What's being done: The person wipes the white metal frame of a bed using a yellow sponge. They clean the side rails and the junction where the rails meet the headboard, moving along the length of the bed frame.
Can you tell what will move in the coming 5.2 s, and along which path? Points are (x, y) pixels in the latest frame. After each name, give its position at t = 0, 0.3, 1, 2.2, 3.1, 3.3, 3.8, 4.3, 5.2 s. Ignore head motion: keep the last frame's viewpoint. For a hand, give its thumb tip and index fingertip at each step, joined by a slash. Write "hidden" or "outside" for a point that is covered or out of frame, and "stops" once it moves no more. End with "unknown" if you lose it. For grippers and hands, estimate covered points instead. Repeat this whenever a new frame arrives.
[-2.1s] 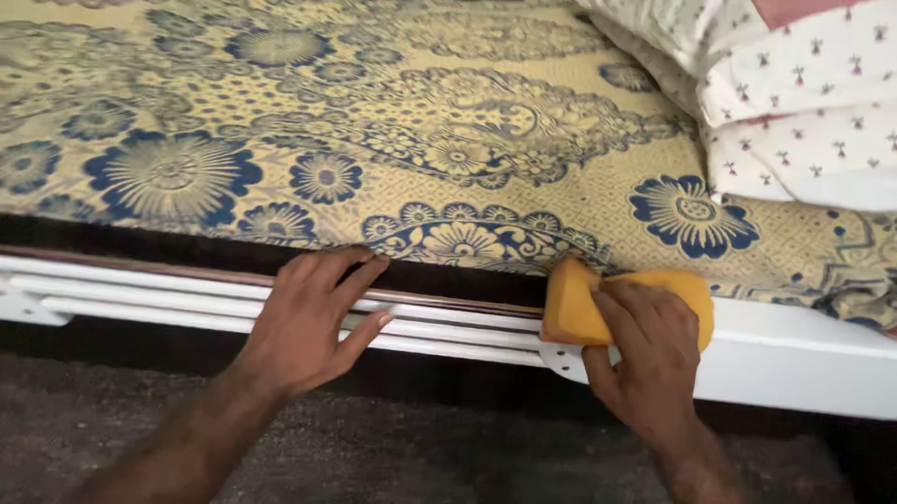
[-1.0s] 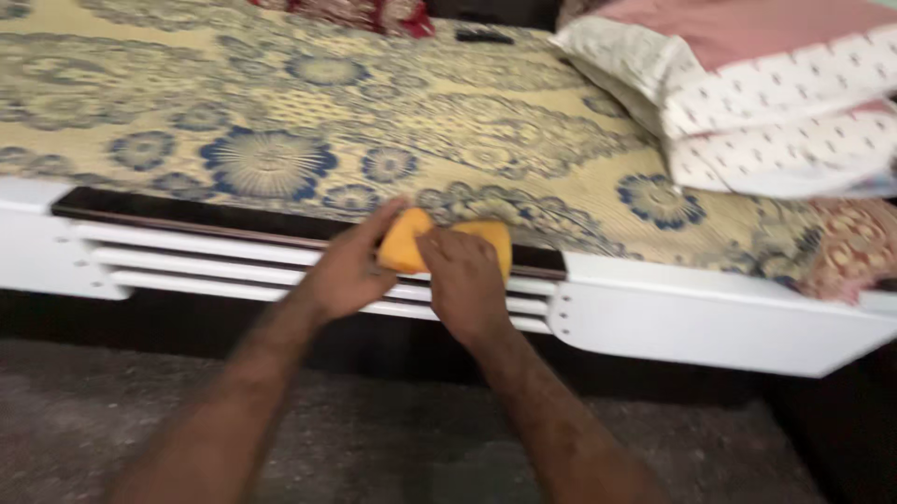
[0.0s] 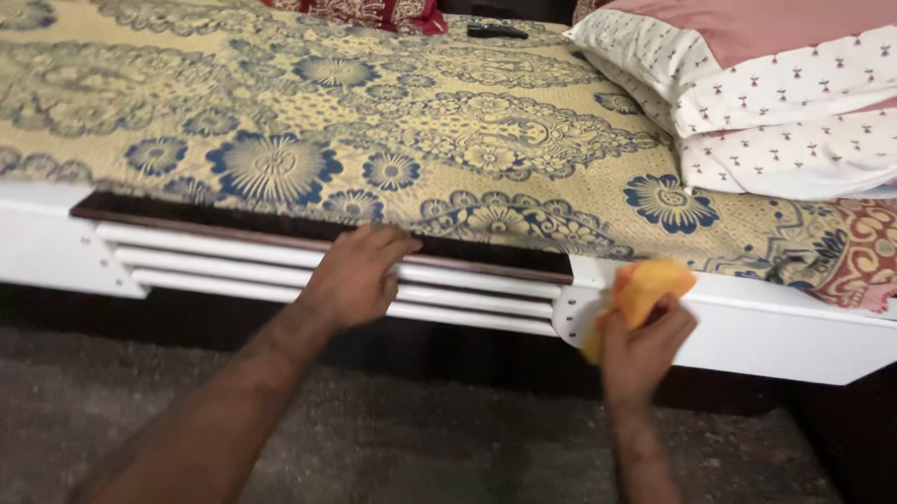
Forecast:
yellow sponge: (638, 304) (463, 319) (387, 268) (75, 201) (370, 236) (339, 242) (38, 215) (96, 232) (140, 239)
left hand: (388, 281)/(415, 244) (393, 285)/(409, 239) (405, 272)/(392, 250) (79, 211)/(114, 191) (397, 256)/(399, 248) (349, 265)/(374, 236) (46, 238)/(39, 192) (130, 251)/(76, 231) (144, 255)/(105, 208)
right hand: (618, 315)/(657, 298) (455, 317)/(475, 296) (378, 280)/(400, 253) (423, 281)/(427, 242) (402, 262)/(406, 220) (418, 268)/(412, 221) (399, 260)/(406, 224) (394, 257)/(409, 229) (390, 259)/(403, 224)

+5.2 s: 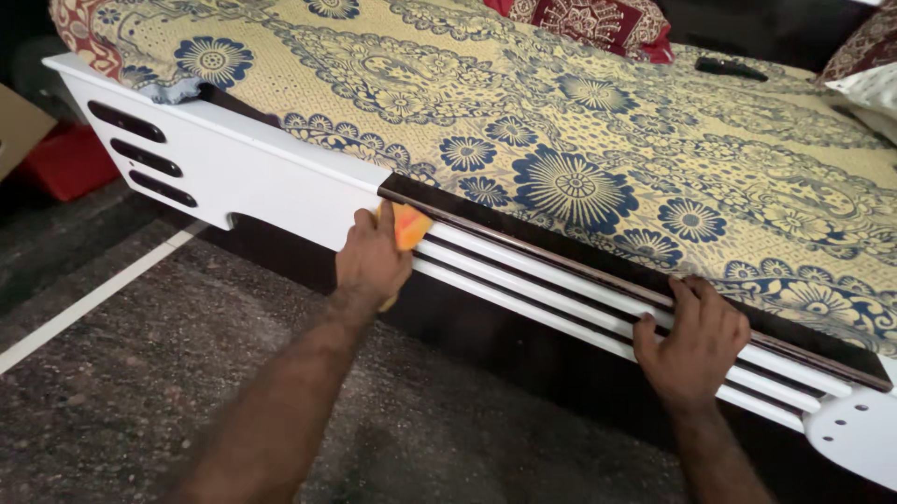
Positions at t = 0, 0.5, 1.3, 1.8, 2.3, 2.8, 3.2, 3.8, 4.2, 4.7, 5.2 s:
yellow sponge: (402, 238) (445, 261) (619, 328) (652, 366) (438, 252) (397, 239) (401, 234) (401, 238) (379, 265) (445, 253) (624, 345)
left hand: (403, 254)/(383, 205) (431, 248)/(438, 238) (617, 324)/(605, 317) (655, 332)/(645, 324) (414, 218)/(420, 239) (379, 201)/(379, 204) (379, 201)/(378, 212) (396, 204)/(367, 209) (391, 231)/(374, 225) (425, 223)/(418, 215) (617, 313)/(605, 303)
right hand: (647, 316)/(677, 284) (639, 314)/(675, 285) (671, 322)/(672, 280) (677, 311)/(668, 281) (661, 310)/(666, 283) (645, 322)/(657, 281) (647, 316)/(662, 286) (647, 320)/(669, 283) (645, 320)/(668, 286) (648, 319)/(667, 282) (665, 328)/(662, 286)

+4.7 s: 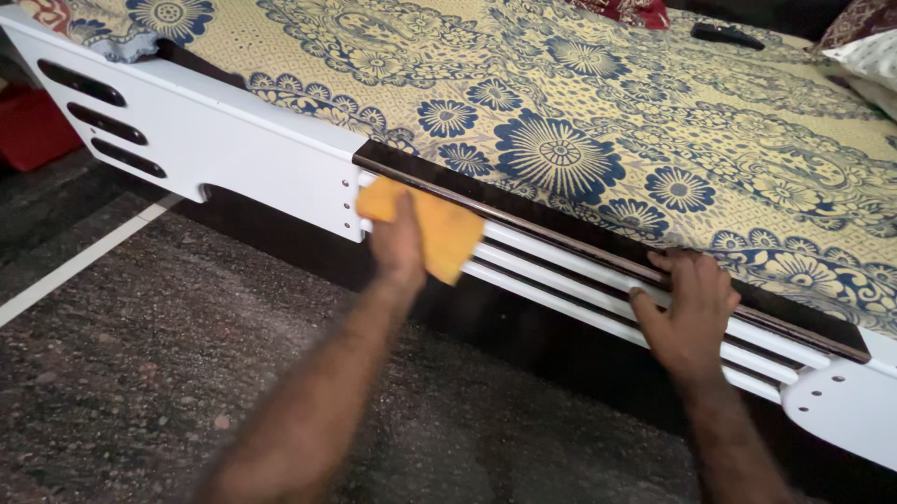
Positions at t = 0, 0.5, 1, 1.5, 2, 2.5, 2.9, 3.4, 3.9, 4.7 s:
yellow sponge: (425, 227) (606, 322) (387, 232) (373, 222) (416, 239) (383, 230) (461, 255) (601, 318) (459, 263) (455, 254)
left hand: (403, 194)/(397, 186) (600, 289)/(588, 279) (370, 200)/(356, 216) (348, 196)/(356, 204) (393, 206)/(391, 214) (367, 200)/(364, 200) (442, 217)/(427, 220) (587, 284)/(569, 287) (442, 231)/(433, 239) (441, 229)/(417, 226)
right hand: (633, 295)/(653, 257) (649, 305)/(647, 261) (630, 299)/(648, 258) (630, 309)/(648, 261) (628, 305)/(647, 257) (627, 304)/(651, 256) (630, 300)/(655, 255) (637, 306)/(656, 260) (641, 309)/(656, 260) (634, 301)/(652, 256)

